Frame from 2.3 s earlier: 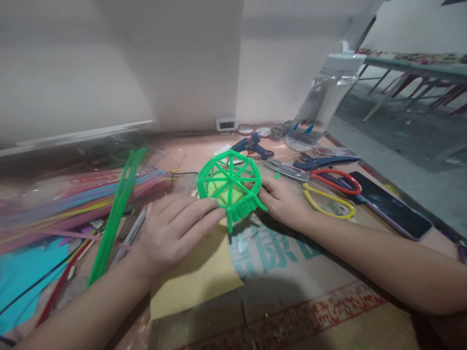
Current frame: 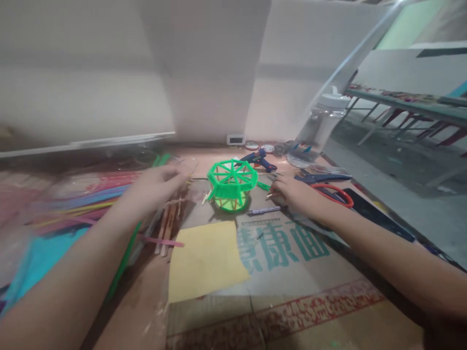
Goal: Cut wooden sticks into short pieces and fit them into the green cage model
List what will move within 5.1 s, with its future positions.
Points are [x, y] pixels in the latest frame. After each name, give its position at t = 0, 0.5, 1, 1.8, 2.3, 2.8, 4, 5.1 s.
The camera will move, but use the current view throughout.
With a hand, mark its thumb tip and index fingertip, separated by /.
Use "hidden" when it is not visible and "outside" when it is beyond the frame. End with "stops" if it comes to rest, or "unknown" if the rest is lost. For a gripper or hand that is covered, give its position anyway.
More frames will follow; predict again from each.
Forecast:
green cage model: [233, 185] [233, 185] [233, 185] [233, 185] [233, 185] [233, 185] [239, 177] [235, 171]
small metal nippers: hidden hidden hidden hidden hidden [282, 181] [266, 214] [269, 210]
short wooden stick piece: [269, 196] [245, 234] [249, 231] [254, 232] [192, 194] hidden [197, 198] [197, 198]
left hand: [194, 181]/[191, 193] [246, 228]/[239, 254] [250, 239]/[238, 256] [255, 241]/[248, 257] [194, 197]/[187, 206] [208, 188]/[199, 204] [239, 205]/[240, 202] [236, 206]/[234, 207]
right hand: [274, 198]/[271, 199] [243, 232]/[246, 236] [252, 230]/[252, 226] [247, 239]/[248, 238] [298, 176]/[292, 178] [290, 180]/[284, 182] [273, 210]/[261, 210] [279, 212]/[254, 193]

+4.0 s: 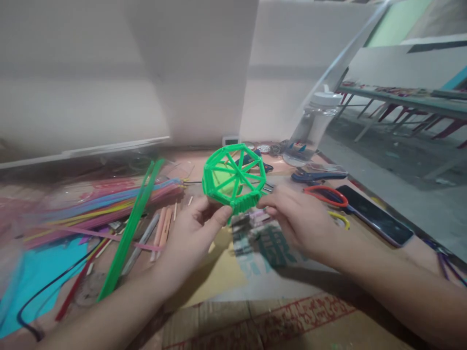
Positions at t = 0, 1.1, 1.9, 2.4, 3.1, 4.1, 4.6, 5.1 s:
green cage model: [233, 179] [229, 174] [233, 174] [239, 179] [237, 176] [242, 180] [233, 171] [243, 194]
small metal nippers: [260, 216] [261, 212] [255, 214] [255, 213] [257, 207] [259, 207] [297, 198] [275, 228]
left hand: [233, 208]/[234, 204] [230, 209]/[229, 210] [231, 220]/[233, 220] [237, 217]/[241, 210] [235, 211]/[238, 204] [239, 216]/[242, 209] [219, 202]/[225, 186] [246, 222]/[246, 211]
right hand: [266, 212]/[255, 212] [271, 214]/[247, 195] [271, 215]/[247, 203] [271, 212]/[248, 205] [275, 207]/[253, 195] [276, 209]/[250, 199] [284, 198]/[280, 167] [271, 214]/[264, 216]

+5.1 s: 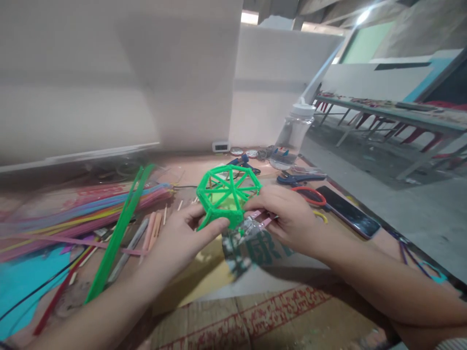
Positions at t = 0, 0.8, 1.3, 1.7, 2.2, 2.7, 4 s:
green cage model: [228, 194] [212, 184] [213, 183] [210, 180] [214, 184] [217, 189] [217, 187]
small metal nippers: [256, 224] [250, 208] [259, 202] [253, 202] [250, 209] [248, 208] [243, 211]
left hand: [230, 219]/[231, 211] [216, 218]/[214, 212] [214, 211]/[215, 196] [212, 210]/[213, 194] [216, 217]/[219, 206] [218, 215]/[220, 210] [218, 217]/[216, 218]
right hand: [252, 211]/[246, 213] [255, 216]/[251, 203] [259, 202]/[249, 203] [258, 212]/[253, 196] [257, 222]/[253, 206] [253, 213]/[250, 207] [252, 211]/[245, 211]

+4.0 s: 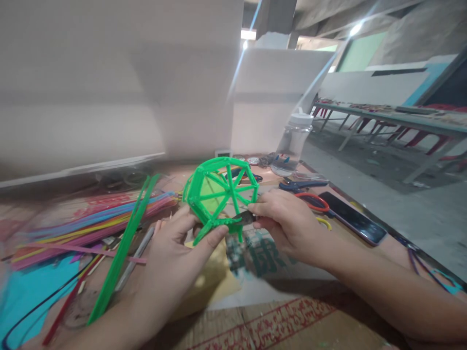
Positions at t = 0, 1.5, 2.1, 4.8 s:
green cage model: [221, 195] [212, 186] hidden [222, 191]
small metal nippers: [247, 219] [254, 211] [246, 214] hidden
left hand: [222, 224]/[221, 226] [212, 217]/[215, 206] unknown
right hand: [255, 218]/[249, 218] [260, 217]/[250, 199] [251, 221]/[245, 211] unknown

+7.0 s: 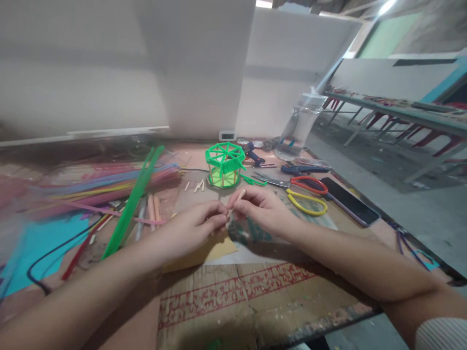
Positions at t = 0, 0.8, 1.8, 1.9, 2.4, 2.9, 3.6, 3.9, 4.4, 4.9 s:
long wooden stick: [236, 202] [228, 209] [224, 221] [226, 207] [222, 227] [223, 217] [233, 192] [234, 197] [231, 204] [226, 232]
left hand: [223, 216]/[221, 224] [220, 239]/[217, 222] [221, 236]/[216, 223] stops
right hand: [230, 201]/[230, 208] [223, 216]/[222, 223] [220, 223]/[222, 229] [221, 221]/[222, 226] [220, 222]/[221, 227] [219, 224]/[220, 229] [228, 191]/[230, 199] [231, 188]/[232, 194] [219, 213]/[229, 212] [219, 229]/[225, 234]

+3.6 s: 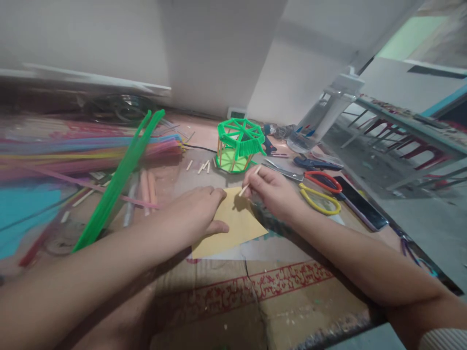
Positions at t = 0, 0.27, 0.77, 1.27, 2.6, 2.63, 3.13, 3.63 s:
yellow sandpaper sheet: [230, 225] [230, 225] [230, 225] [230, 225] [230, 225] [230, 225] [230, 225] [184, 232]
long wooden stick: [250, 181] [251, 186] [245, 195] [236, 225] [254, 190] [253, 190] [254, 187] [267, 171]
right hand: [244, 179]/[244, 188] [247, 175]/[250, 182] [231, 203]/[241, 203] [229, 221]/[234, 227] [251, 174]/[254, 186] [252, 174]/[254, 186] [255, 177]/[251, 188] [264, 176]/[270, 171]

